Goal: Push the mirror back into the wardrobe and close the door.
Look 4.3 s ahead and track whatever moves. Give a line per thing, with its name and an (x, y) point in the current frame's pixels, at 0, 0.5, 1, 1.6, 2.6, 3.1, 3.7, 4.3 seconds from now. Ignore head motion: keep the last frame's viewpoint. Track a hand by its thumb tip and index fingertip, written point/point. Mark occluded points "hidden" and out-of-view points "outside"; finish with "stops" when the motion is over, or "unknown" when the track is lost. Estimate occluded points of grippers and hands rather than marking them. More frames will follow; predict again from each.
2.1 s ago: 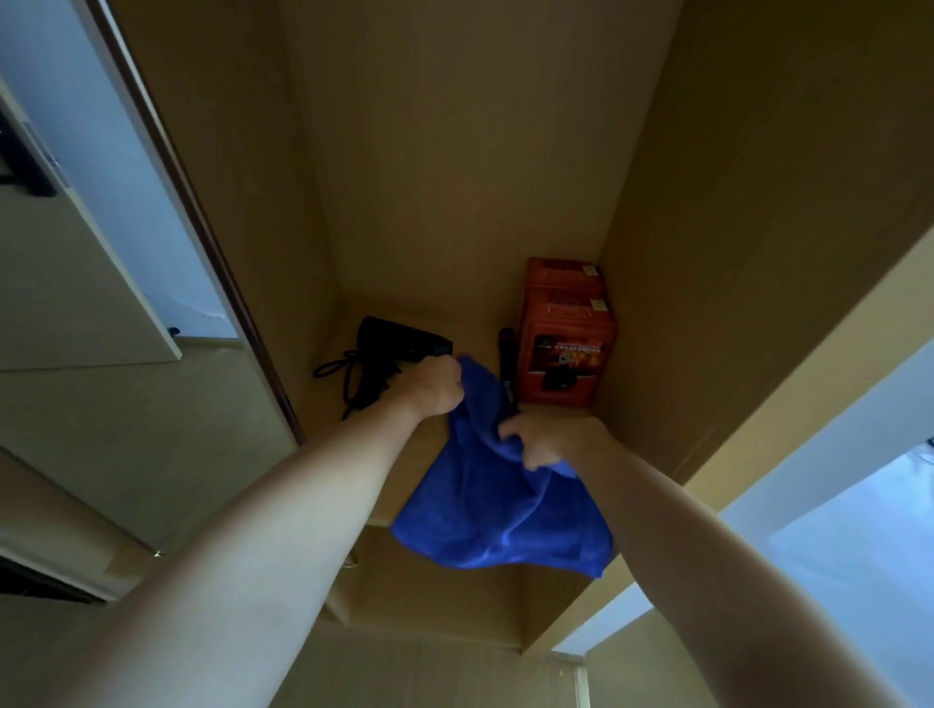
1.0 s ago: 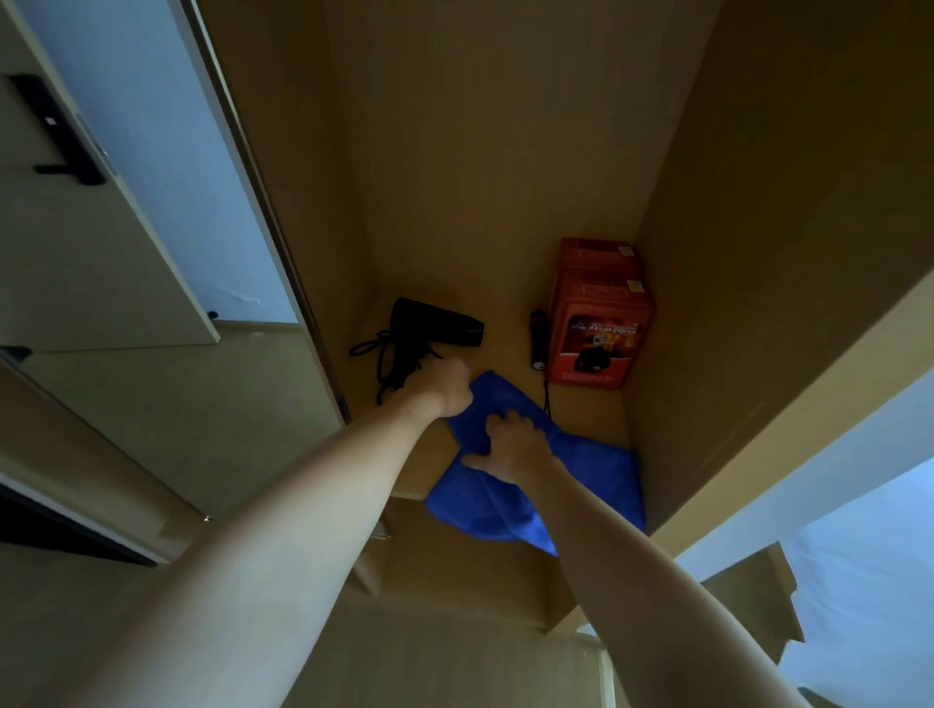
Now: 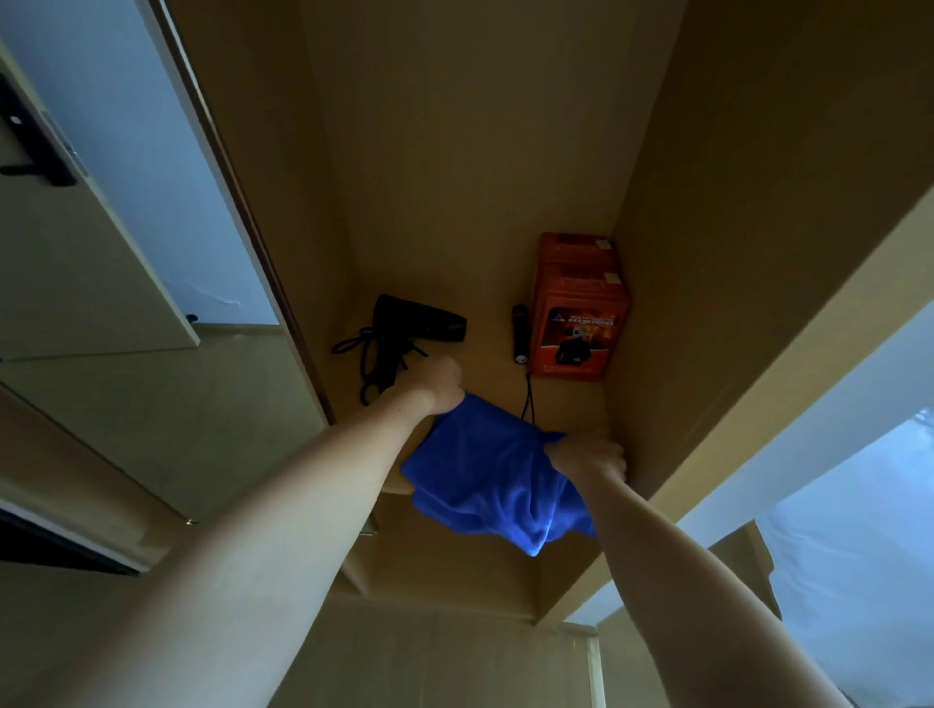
blue towel: (496, 474) (499, 475) (514, 471) (507, 472) (490, 329) (496, 383) (511, 423) (502, 428)
left hand: (445, 388)/(451, 401) (447, 384)/(454, 397) (445, 384)/(452, 396) (439, 384)/(449, 393) (412, 342)/(414, 352) (409, 339)/(415, 353) (422, 369)/(429, 380) (416, 370)/(425, 380)
right hand: (551, 448)/(587, 449) (572, 449)/(577, 449) (551, 423)/(561, 415) (569, 428)/(586, 400) (524, 258)/(522, 271) (577, 345)/(581, 339) (589, 378)/(603, 377) (538, 403)/(559, 394)

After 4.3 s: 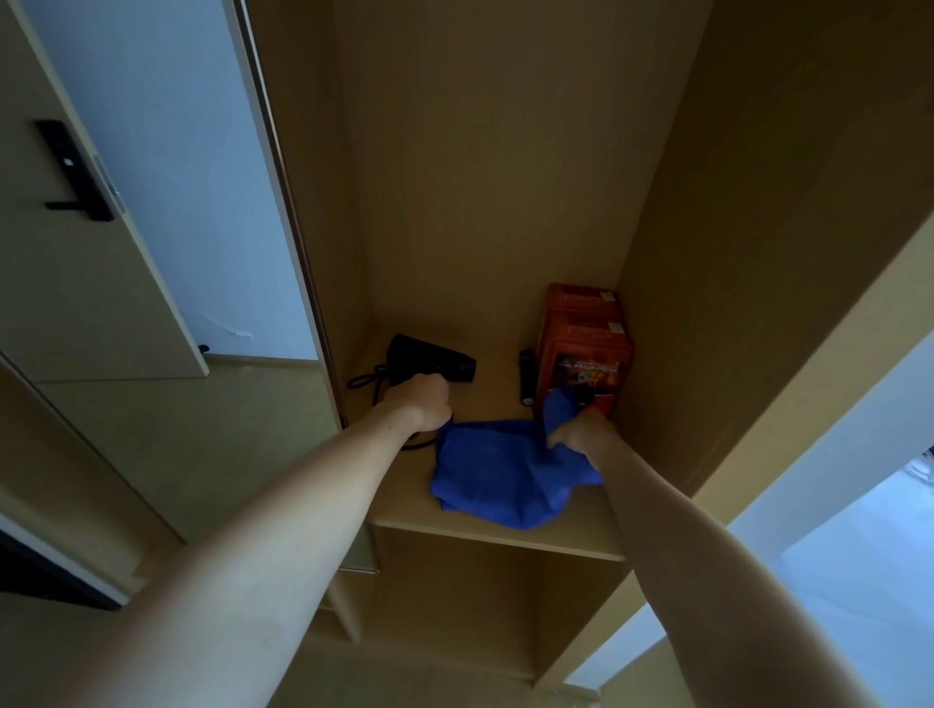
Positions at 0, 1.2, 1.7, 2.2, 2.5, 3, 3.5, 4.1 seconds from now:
blue towel: (511, 467) (523, 410) (510, 467) (503, 487) (499, 482) (497, 480) (500, 485) (494, 476)
left hand: (431, 407)/(440, 417) (433, 376)/(437, 390) (422, 370)/(422, 384) (435, 392)/(439, 401) (430, 396)/(434, 408) (440, 417)/(444, 427) (446, 409)/(450, 421) (445, 406)/(450, 415)
right hand: (546, 444)/(566, 436) (518, 359)/(536, 360) (574, 428)/(579, 416) (501, 428)/(505, 431) (534, 467)/(530, 455) (466, 478)/(478, 449) (532, 480)/(546, 441) (516, 414)/(523, 407)

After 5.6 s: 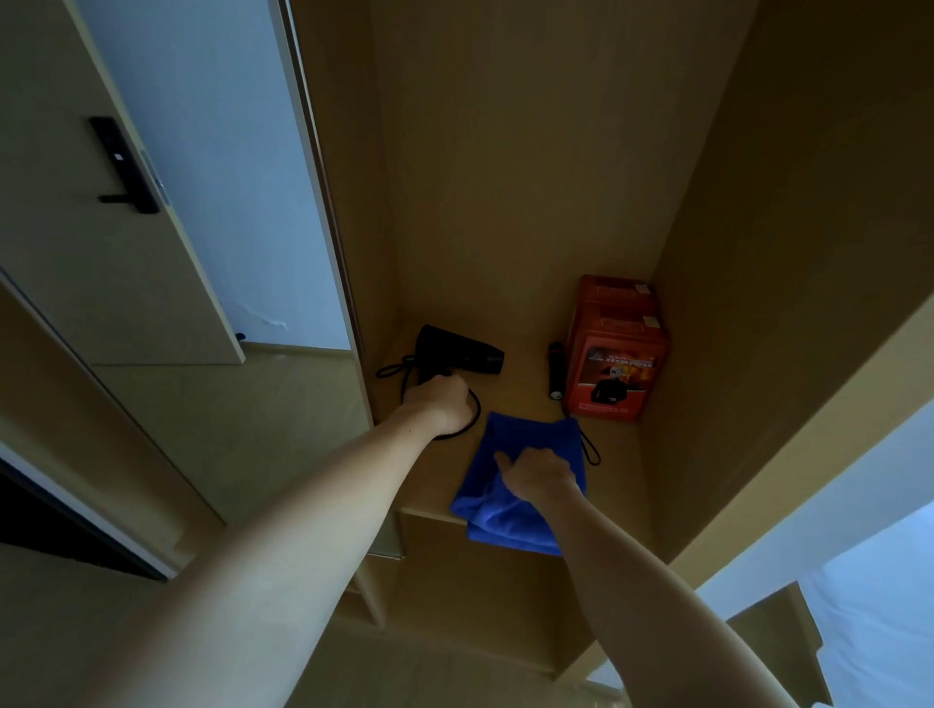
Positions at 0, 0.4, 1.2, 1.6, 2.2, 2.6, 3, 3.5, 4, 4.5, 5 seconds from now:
blue towel: (517, 479) (505, 477) (526, 479) (522, 492) (527, 487) (527, 481) (482, 500) stops
full-length framed mirror: (193, 270) (193, 270) (193, 270) (193, 270) (193, 270) (193, 270) (193, 270) (193, 270) (166, 220) (182, 222) (144, 240)
left hand: (455, 402)/(460, 416) (448, 400)/(454, 411) (465, 400)/(469, 412) (470, 408)/(474, 421) (465, 428)/(470, 441) (461, 434)/(469, 443) (442, 451)/(450, 467) (190, 450)/(197, 463) outside (84, 193)/(126, 210) (16, 228)/(54, 240)
right hand: (499, 453)/(524, 476) (513, 435)/(512, 453) (513, 495)/(510, 465) (498, 502)/(506, 477) (497, 501)/(511, 465) (500, 485)/(514, 454) (500, 476)/(513, 461) (343, 454)/(344, 435) (286, 267)/(300, 227) (319, 219)/(332, 165) (237, 260)/(244, 218)

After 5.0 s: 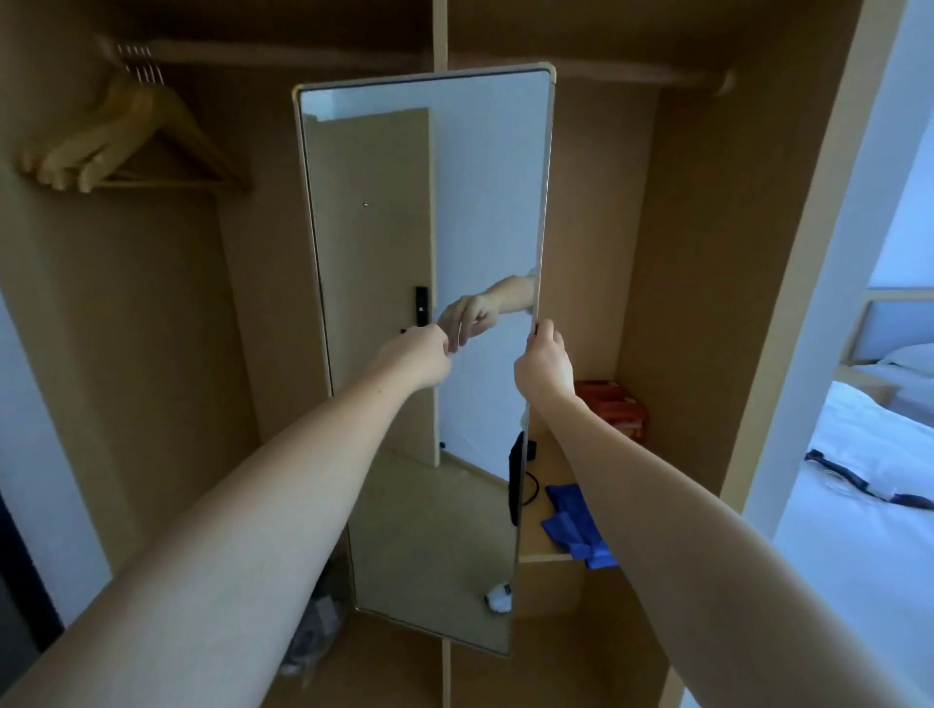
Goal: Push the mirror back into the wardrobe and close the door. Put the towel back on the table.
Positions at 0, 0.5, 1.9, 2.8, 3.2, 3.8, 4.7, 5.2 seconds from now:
blue towel: (578, 526) (578, 526) (578, 526) (578, 526) (578, 526) (606, 509) (605, 505) (816, 665)
full-length framed mirror: (430, 365) (415, 387) (404, 347) (412, 351) (412, 351) (412, 351) (412, 351) hidden
left hand: (439, 355)/(446, 360) (387, 385)/(397, 386) (352, 354)/(361, 361) (380, 381)/(386, 394) (449, 456)/(452, 472) (553, 503)/(556, 509) (572, 486)/(574, 494) (744, 538)/(747, 546)
right hand: (537, 357)/(531, 342) (452, 364)/(457, 352) (416, 327)/(421, 316) (445, 407)/(444, 409) (522, 512)/(518, 501) (597, 557)/(601, 518) (624, 523)/(628, 506) (826, 621)/(838, 613)

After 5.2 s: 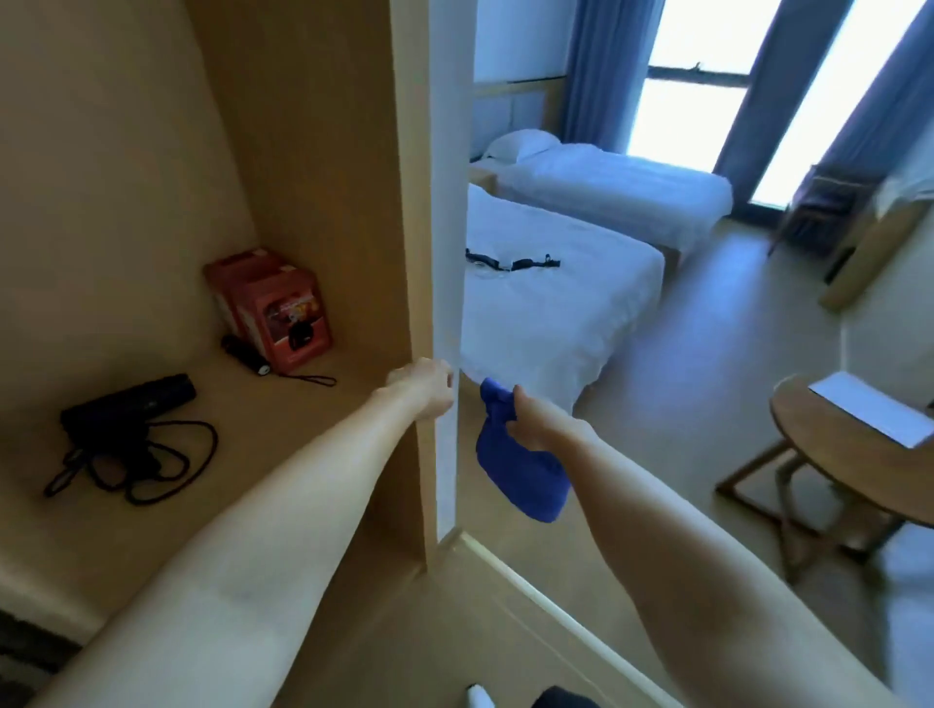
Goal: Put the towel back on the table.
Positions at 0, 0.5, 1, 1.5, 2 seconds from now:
blue towel: (518, 460) (698, 461) (778, 425) (844, 399) (894, 406)
left hand: (443, 388)/(447, 394) (667, 366)/(670, 373) (772, 356)/(769, 361) (833, 341)/(829, 348) (887, 366)/(879, 369)
right hand: (516, 420)/(520, 406) (704, 432)/(711, 422) (807, 412)/(788, 405) (861, 392)/(860, 387) (915, 410)/(906, 410)

